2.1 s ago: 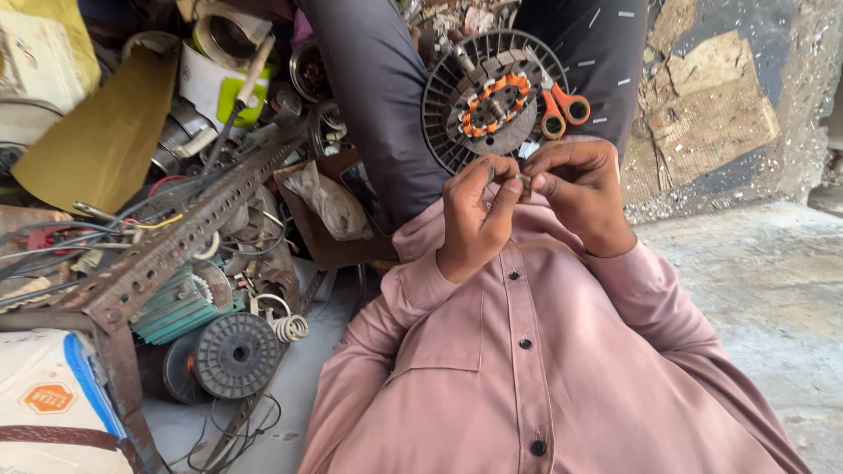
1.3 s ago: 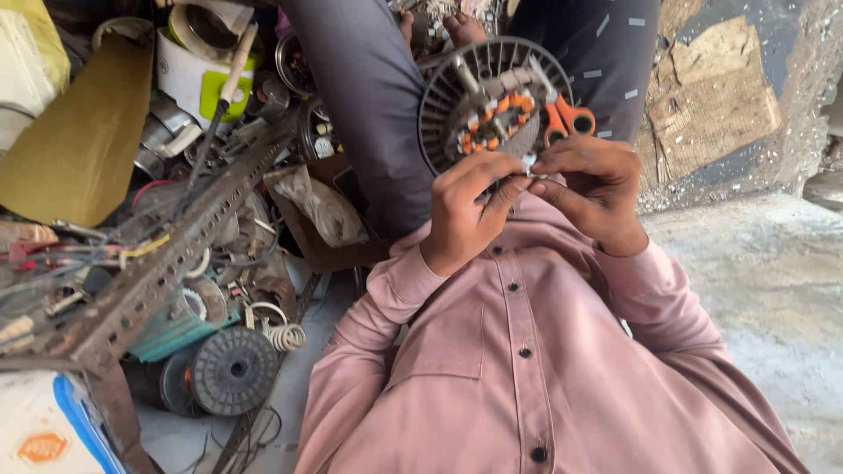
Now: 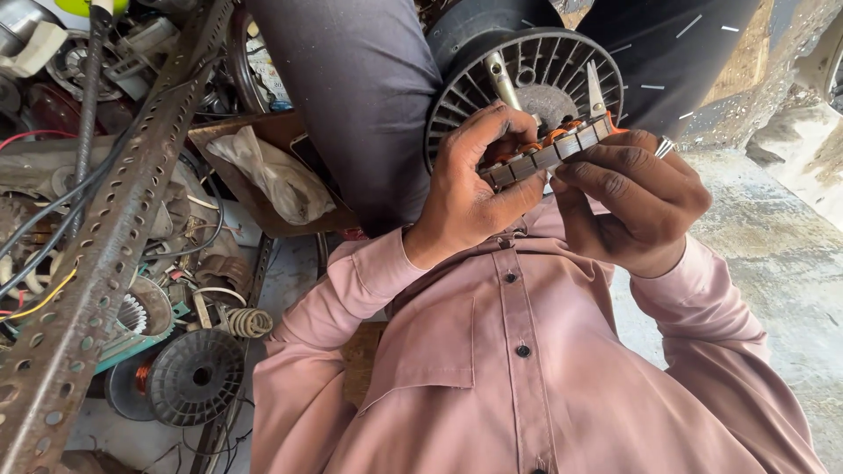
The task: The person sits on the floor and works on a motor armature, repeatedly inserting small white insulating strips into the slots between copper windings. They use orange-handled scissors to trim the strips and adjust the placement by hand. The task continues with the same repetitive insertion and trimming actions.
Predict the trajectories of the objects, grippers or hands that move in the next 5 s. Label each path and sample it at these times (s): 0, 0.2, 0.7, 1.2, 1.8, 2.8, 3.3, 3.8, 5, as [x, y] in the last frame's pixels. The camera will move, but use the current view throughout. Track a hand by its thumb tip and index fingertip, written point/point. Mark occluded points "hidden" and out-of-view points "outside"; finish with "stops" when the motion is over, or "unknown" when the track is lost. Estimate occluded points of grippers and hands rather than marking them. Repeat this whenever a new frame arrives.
motor armature with copper windings: [543, 150] [544, 151] [544, 153] [545, 155] [548, 182] [545, 160] [543, 159] [559, 193] [580, 171]
orange-handled scissors: [601, 113] [601, 113] [601, 113] [601, 113] [601, 113] [601, 113] [609, 137] [604, 144] hidden
left hand: [536, 175]/[532, 138] [542, 174]/[531, 143] [540, 173]/[535, 147] [529, 176]/[526, 149] [534, 197]/[537, 164] [534, 203]/[511, 137] [520, 182]/[511, 100] [560, 185]/[554, 147] [570, 234]/[528, 124]
right hand: [562, 166]/[565, 159] [564, 166]/[567, 158] [564, 162]/[559, 160] [563, 167]/[558, 162] [570, 214]/[617, 199] [568, 191]/[570, 177] [599, 216]/[638, 179] [606, 225]/[634, 198] outside

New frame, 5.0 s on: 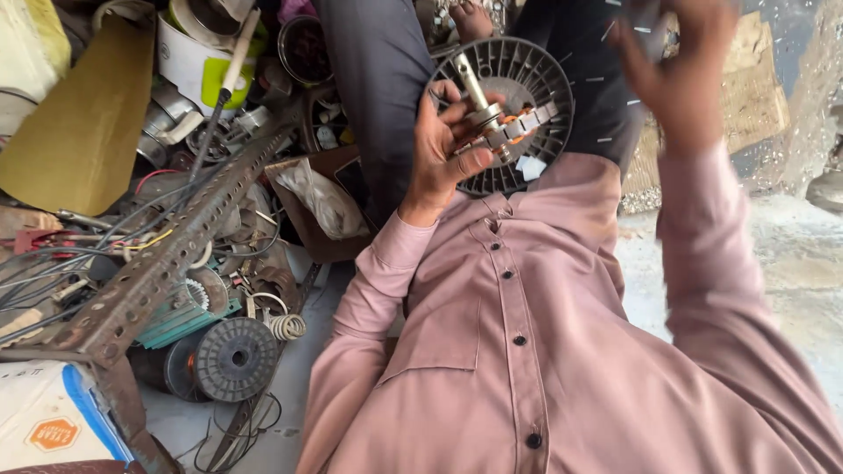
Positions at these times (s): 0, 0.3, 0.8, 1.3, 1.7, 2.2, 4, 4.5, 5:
motor armature with copper windings: [503, 133] [495, 133] [497, 146] [490, 142] [488, 144] [497, 143] [502, 122] stops
left hand: [486, 160]/[460, 101] [521, 179]/[490, 125] [519, 186]/[489, 142] [509, 188]/[494, 147] [503, 151]/[498, 129] [491, 159]/[510, 142] [500, 175]/[500, 165] [507, 177]/[505, 168] [507, 176]/[506, 166]
right hand: outside [561, 183]/[559, 164] [534, 204]/[530, 178] [531, 196]/[531, 172] [533, 191]/[538, 183] unknown

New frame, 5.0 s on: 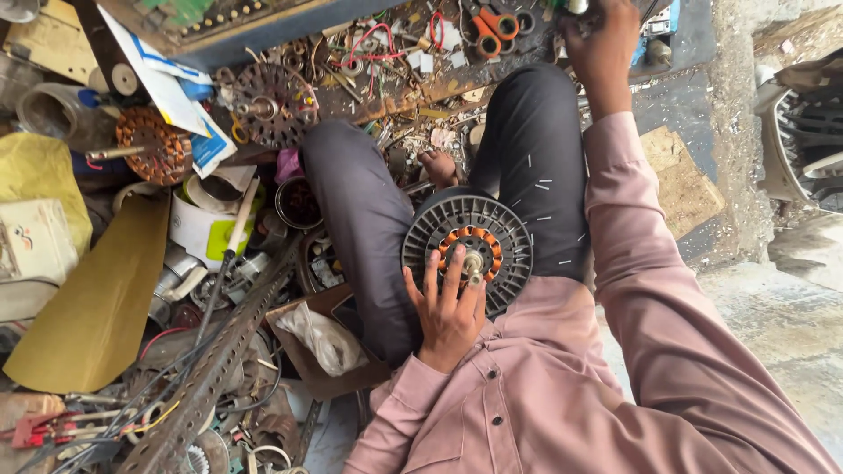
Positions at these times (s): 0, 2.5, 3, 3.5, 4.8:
motor armature with copper windings: [469, 257] [469, 257] [469, 257] [469, 257] [449, 248]
left hand: [481, 283]/[479, 274] [483, 291]/[474, 280] [478, 288]/[472, 279] [459, 260]/[454, 254] [462, 272]/[458, 266]

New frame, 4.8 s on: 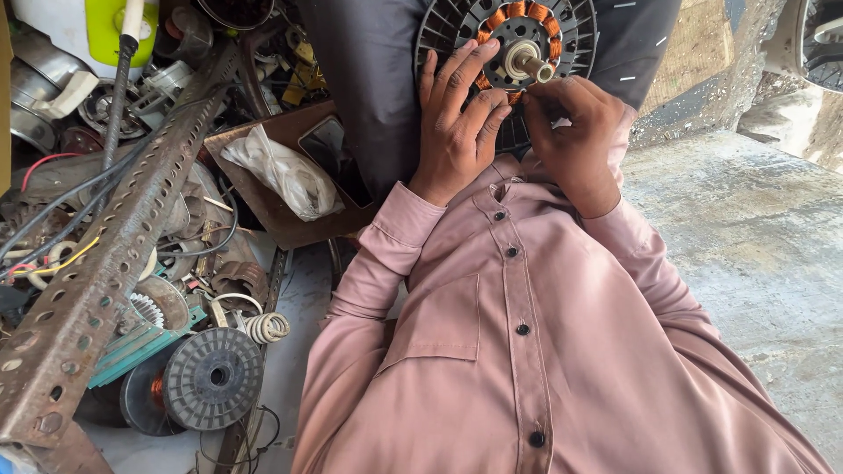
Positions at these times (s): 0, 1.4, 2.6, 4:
motor armature with copper windings: [516, 53] [527, 39] [574, 87] [605, 57]
left hand: [509, 104]/[502, 97] [514, 103]/[507, 98] [526, 116]/[524, 104] [503, 6]/[513, 27]
right hand: [528, 97]/[534, 90] [534, 83]/[551, 90] [559, 102]/[565, 91] outside/[803, 127]

